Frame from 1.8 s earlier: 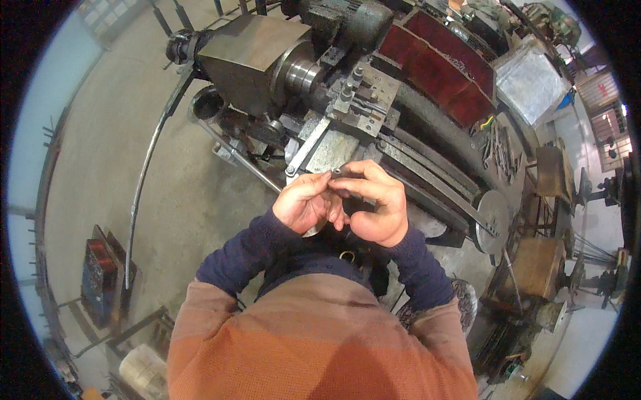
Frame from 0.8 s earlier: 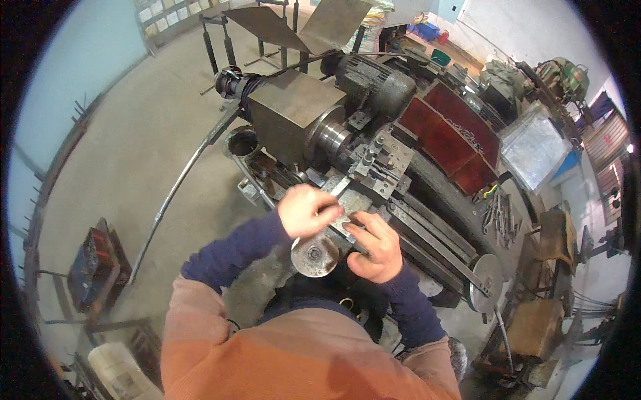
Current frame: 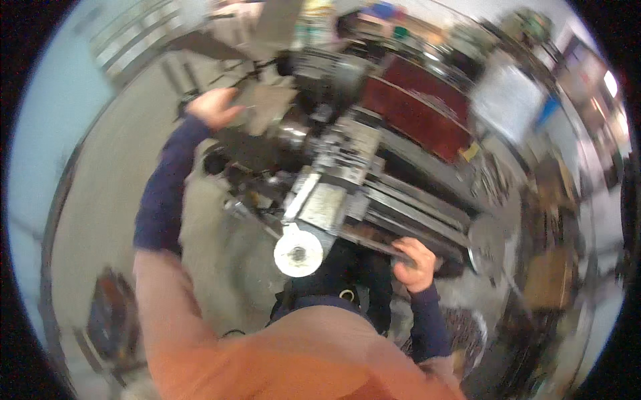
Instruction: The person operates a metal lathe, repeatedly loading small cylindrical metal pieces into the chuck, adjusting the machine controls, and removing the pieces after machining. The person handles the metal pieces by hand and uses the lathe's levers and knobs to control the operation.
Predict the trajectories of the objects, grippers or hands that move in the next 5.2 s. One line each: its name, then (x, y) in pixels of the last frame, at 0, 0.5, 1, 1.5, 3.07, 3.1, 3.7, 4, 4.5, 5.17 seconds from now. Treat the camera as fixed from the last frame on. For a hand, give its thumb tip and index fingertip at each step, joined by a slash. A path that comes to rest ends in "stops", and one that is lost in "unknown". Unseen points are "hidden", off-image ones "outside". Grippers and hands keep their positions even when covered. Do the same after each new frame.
small cylindrical metal piece: hidden hidden hidden hidden (365, 243) (365, 244) (356, 244) (342, 237) hidden hidden
long steel clamping lever: (174, 192) (174, 192) (174, 192) (174, 192) (174, 192) (174, 192) (174, 192) (174, 192) (174, 192) (159, 217)
left hand: (235, 110)/(228, 97) (246, 185)/(245, 180) (242, 185)/(240, 181) (246, 188)/(247, 179) (357, 243)/(369, 240) (357, 243)/(369, 241) (347, 240)/(359, 241) (336, 236)/(339, 234) (261, 196)/(264, 179) (161, 240)/(154, 237)
right hand: (400, 264)/(398, 245) (436, 336)/(446, 326) (446, 357)/(451, 362) (457, 350)/(461, 348) (370, 279)/(367, 249) (369, 279)/(367, 249) (356, 276)/(356, 248) (348, 266)/(341, 242) (323, 196)/(309, 182) (319, 154)/(311, 145)

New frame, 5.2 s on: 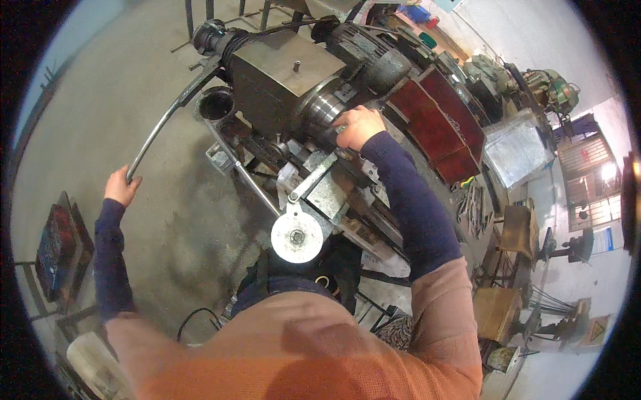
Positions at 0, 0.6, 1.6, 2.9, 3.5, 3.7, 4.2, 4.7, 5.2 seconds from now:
long steel clamping lever: (143, 152) (128, 110) (134, 117) (134, 117) (134, 117) (134, 117) (134, 117) (140, 130) (151, 150)
lathe carriage with tool block: hidden hidden (360, 153) (378, 146) stops
left hand: (136, 178)/(129, 173) (118, 121)/(116, 112) (201, 132)/(198, 133) (213, 130)/(210, 130) (210, 153)/(203, 147) (226, 156)/(215, 155) (208, 156)/(203, 150) (127, 144)/(119, 150) (228, 152)/(230, 153)
right hand: (347, 140)/(339, 127) (345, 143)/(340, 131) (464, 321)/(468, 318) (458, 319)/(462, 323) (424, 327)/(434, 324) (427, 322)/(433, 318) (454, 228)/(458, 209) (339, 133)/(343, 126) (347, 190)/(339, 167)

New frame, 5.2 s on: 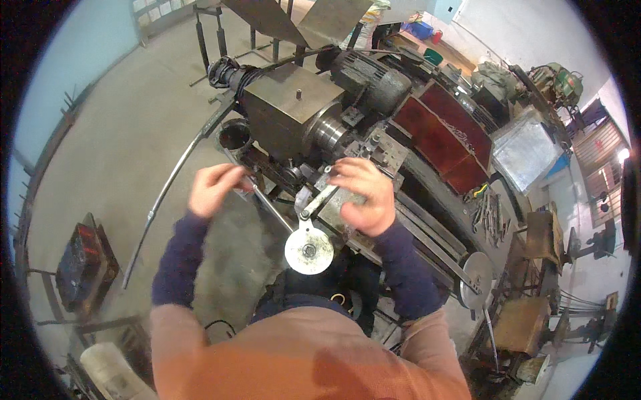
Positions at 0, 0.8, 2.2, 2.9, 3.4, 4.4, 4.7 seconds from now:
long steel clamping lever: (175, 172) (175, 172) (150, 139) (160, 144) stops
steel feed lever with pale disc: (270, 207) (270, 207) (270, 207) (270, 207) (266, 200) (240, 224) (238, 234)
steel feed lever with dark disc: (491, 332) (491, 332) (491, 332) (491, 332) (475, 334) (474, 335) (461, 345)
lathe carriage with tool block: (380, 155) (380, 155) (380, 155) (380, 155) (373, 164) (368, 169) (363, 174)
left hand: (240, 173)/(243, 175) (334, 180)/(335, 184) (141, 150)/(140, 142) (222, 179)/(218, 174) (229, 156)/(228, 160) (197, 200)/(195, 202) (184, 216)/(187, 218)
right hand: (346, 201)/(336, 180) (341, 215)/(336, 188) (350, 160)/(347, 148) (483, 301)/(490, 291) (468, 343)/(473, 345) (469, 345)/(472, 349) (452, 354)/(456, 359)

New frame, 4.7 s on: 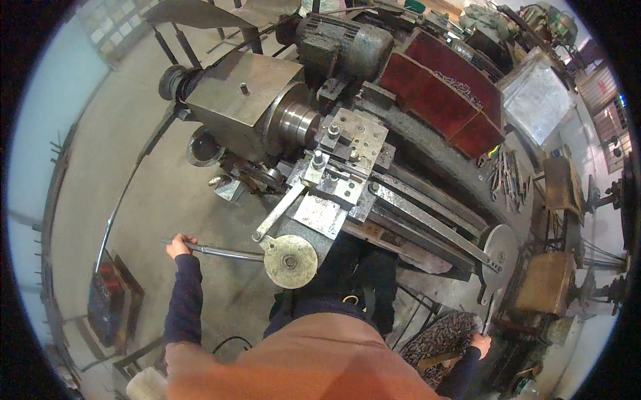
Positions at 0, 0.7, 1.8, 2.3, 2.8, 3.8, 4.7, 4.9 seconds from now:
small cylindrical metal piece: (244, 88) (244, 88) (244, 88) (244, 88) (244, 88) (247, 112) (320, 232) (319, 229)
long steel clamping lever: (127, 183) (127, 183) (127, 183) (129, 172) (153, 182) (137, 203) (135, 217) (135, 217)
steel feed lever with dark disc: (487, 326) (499, 312) (520, 316) stops
lathe carriage with tool block: (346, 157) (350, 156) (331, 168) stops
left hand: (180, 235)/(183, 236) (178, 234)/(180, 238) (226, 186)/(222, 180) (130, 177)/(124, 172) (160, 227)/(150, 227) (163, 222)/(151, 210) (310, 229)/(325, 238) (306, 218)/(326, 235)
right hand: (479, 334)/(483, 339) (496, 318)/(502, 316) (506, 276)/(518, 258) (320, 139)/(317, 128) (334, 124)/(340, 118) (283, 150)/(250, 121) (340, 269)/(323, 234) (336, 266)/(320, 232)

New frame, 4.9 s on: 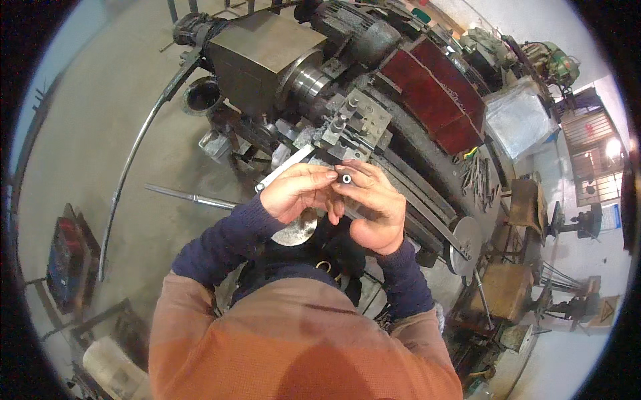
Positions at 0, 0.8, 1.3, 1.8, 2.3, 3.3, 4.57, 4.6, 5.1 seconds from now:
small cylindrical metal piece: (346, 179) (329, 104) hidden hidden hidden hidden hidden hidden hidden
long steel clamping lever: (133, 148) (133, 148) (136, 141) (115, 112) (123, 115) stops
steel feed lever with pale disc: (203, 200) (203, 200) (203, 200) (203, 200) (203, 200) (209, 210) (208, 203) (208, 201) (216, 200)
steel feed lever with dark disc: (484, 298) (484, 298) (484, 298) (484, 298) (484, 298) (459, 306) (464, 297) (466, 297) (488, 304)
left hand: (329, 170)/(343, 190) (165, 131)/(163, 122) (130, 171)/(122, 165) (108, 128)/(105, 123) (205, 140)/(205, 136) (143, 194)/(144, 188) (142, 180)/(143, 178) (142, 178)/(143, 176) (208, 142)/(201, 138)
right hand: (350, 220)/(339, 186) (340, 107)/(337, 99) (328, 109)/(327, 103) (330, 110)/(326, 103) (448, 186)/(447, 169) (448, 313)/(456, 315) (454, 308)/(460, 310) (458, 307)/(464, 309) (449, 297)/(463, 292)

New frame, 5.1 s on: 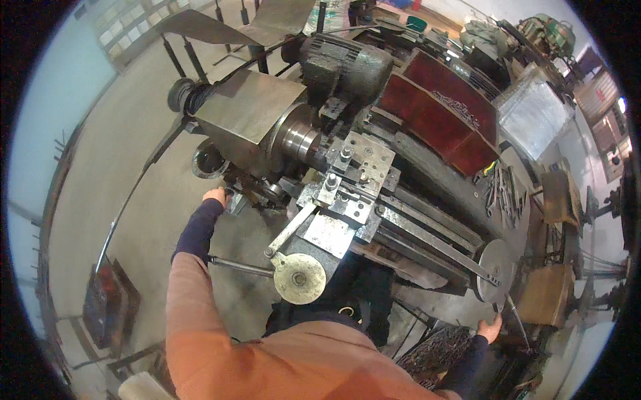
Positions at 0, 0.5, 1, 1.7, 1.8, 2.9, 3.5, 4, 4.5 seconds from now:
long steel clamping lever: (132, 192) (132, 192) (132, 192) (150, 228) (149, 234) (251, 268) stops
left hand: (226, 196)/(219, 193) (228, 202)/(222, 196) (131, 180)/(126, 176) (161, 239)/(157, 244) (161, 240)/(158, 246) (181, 213)/(183, 169) (437, 387)/(485, 361) (467, 393)/(516, 353) (389, 255)/(412, 265)
right hand: (484, 320)/(498, 312) (507, 275)/(513, 263) (323, 155)/(324, 146) (340, 139)/(346, 136) (355, 136)/(361, 132) (493, 334)/(499, 323) (476, 363)/(482, 355) (457, 373)/(462, 369) (432, 379)/(436, 378)

